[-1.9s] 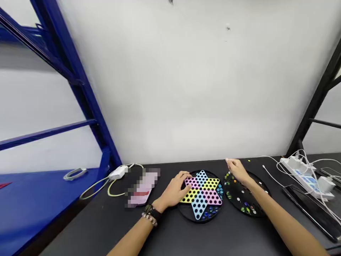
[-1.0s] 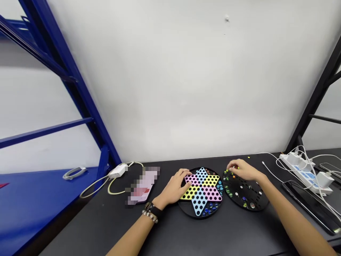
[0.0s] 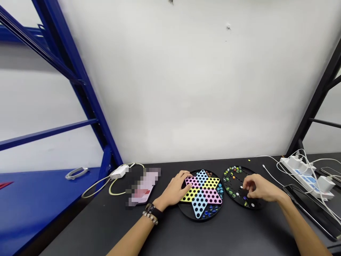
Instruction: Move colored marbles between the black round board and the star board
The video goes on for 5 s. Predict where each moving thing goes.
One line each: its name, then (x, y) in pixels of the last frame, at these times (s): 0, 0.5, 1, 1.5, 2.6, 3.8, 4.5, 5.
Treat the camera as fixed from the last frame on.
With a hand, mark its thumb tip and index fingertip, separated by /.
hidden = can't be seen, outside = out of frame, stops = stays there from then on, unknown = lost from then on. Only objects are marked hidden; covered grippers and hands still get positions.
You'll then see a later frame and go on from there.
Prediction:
right hand: (249, 195)/(246, 191) (236, 170)/(234, 171) (220, 169)/(217, 169) (212, 174)/(209, 177) (238, 177)/(239, 175) (235, 167)/(234, 164) (238, 156)/(238, 162) (235, 168)/(234, 166)

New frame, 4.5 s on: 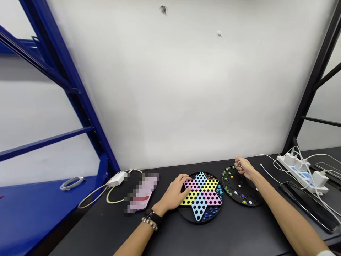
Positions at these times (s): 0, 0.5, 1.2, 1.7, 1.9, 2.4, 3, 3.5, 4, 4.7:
right hand: (236, 156)/(236, 162) (234, 168)/(233, 167) (238, 164)/(238, 166) (240, 169)/(240, 165) (237, 167)/(238, 169) (229, 165)/(231, 169) (232, 174)/(231, 173) (227, 162)/(230, 168) (228, 157)/(229, 164) (188, 174)/(189, 176)

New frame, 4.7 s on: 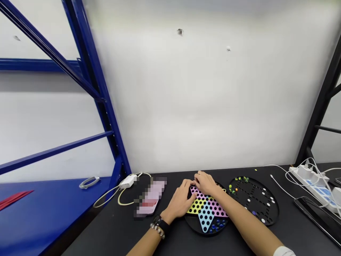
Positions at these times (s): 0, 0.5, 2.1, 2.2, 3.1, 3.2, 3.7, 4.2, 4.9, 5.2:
right hand: (195, 181)/(197, 183) (198, 186)/(196, 184) (261, 185)/(254, 184) (246, 166)/(241, 166) (235, 181)/(235, 181) (234, 182)/(234, 181) (242, 166)/(238, 168) (229, 188)/(232, 186) (230, 186)/(229, 183) (238, 167)/(239, 171)

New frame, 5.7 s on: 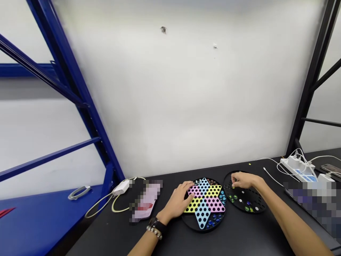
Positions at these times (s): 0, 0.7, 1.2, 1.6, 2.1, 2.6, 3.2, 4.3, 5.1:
handful of yellow-green marbles: hidden hidden (249, 173) hidden hidden hidden hidden (190, 223) (190, 223)
left hand: (194, 193)/(196, 185) (193, 193)/(196, 185) (193, 193)/(196, 184) (194, 193)/(196, 184) (194, 193)/(196, 184) (194, 193)/(196, 184) (191, 189)/(194, 184) stops
right hand: (234, 186)/(235, 185) (226, 187)/(226, 185) (243, 163)/(243, 171) (245, 199)/(254, 209) (244, 204)/(249, 212) (244, 199)/(252, 208) (196, 189)/(201, 198) (228, 183)/(227, 183) (228, 196)/(232, 203)

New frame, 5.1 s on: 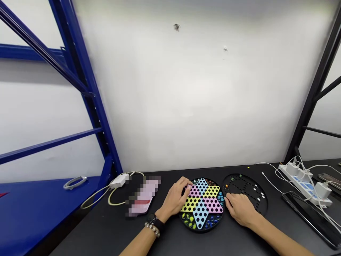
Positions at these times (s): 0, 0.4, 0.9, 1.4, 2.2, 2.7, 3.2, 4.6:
left hand: (190, 185)/(193, 187) (190, 185)/(193, 187) (190, 186)/(194, 188) (191, 186)/(194, 189) (181, 179)/(186, 180) (173, 177)/(179, 178) (176, 178)/(181, 180) (187, 189)/(190, 186)
right hand: (226, 198)/(230, 205) (231, 180)/(239, 190) (241, 172)/(243, 176) (238, 166)/(237, 171) (220, 165)/(219, 172) (177, 192)/(179, 189) unknown

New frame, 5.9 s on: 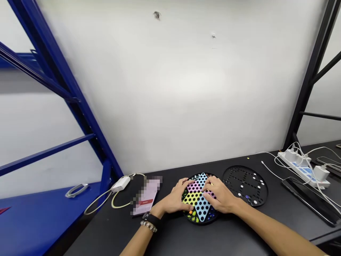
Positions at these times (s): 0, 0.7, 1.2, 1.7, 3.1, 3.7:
black round board with colorful printed reverse side: (245, 186) (245, 186) (245, 184) (209, 200) (203, 198) (212, 189)
left hand: (192, 210)/(195, 182) (194, 204)/(195, 183) (196, 201)/(196, 182) (178, 174)/(191, 176) (190, 186)/(190, 178) (188, 177)/(192, 175)
right hand: (204, 194)/(203, 194) (207, 189)/(206, 190) (246, 201)/(248, 204) (221, 158)/(221, 164) (211, 183)/(211, 172) (223, 161)/(221, 160)

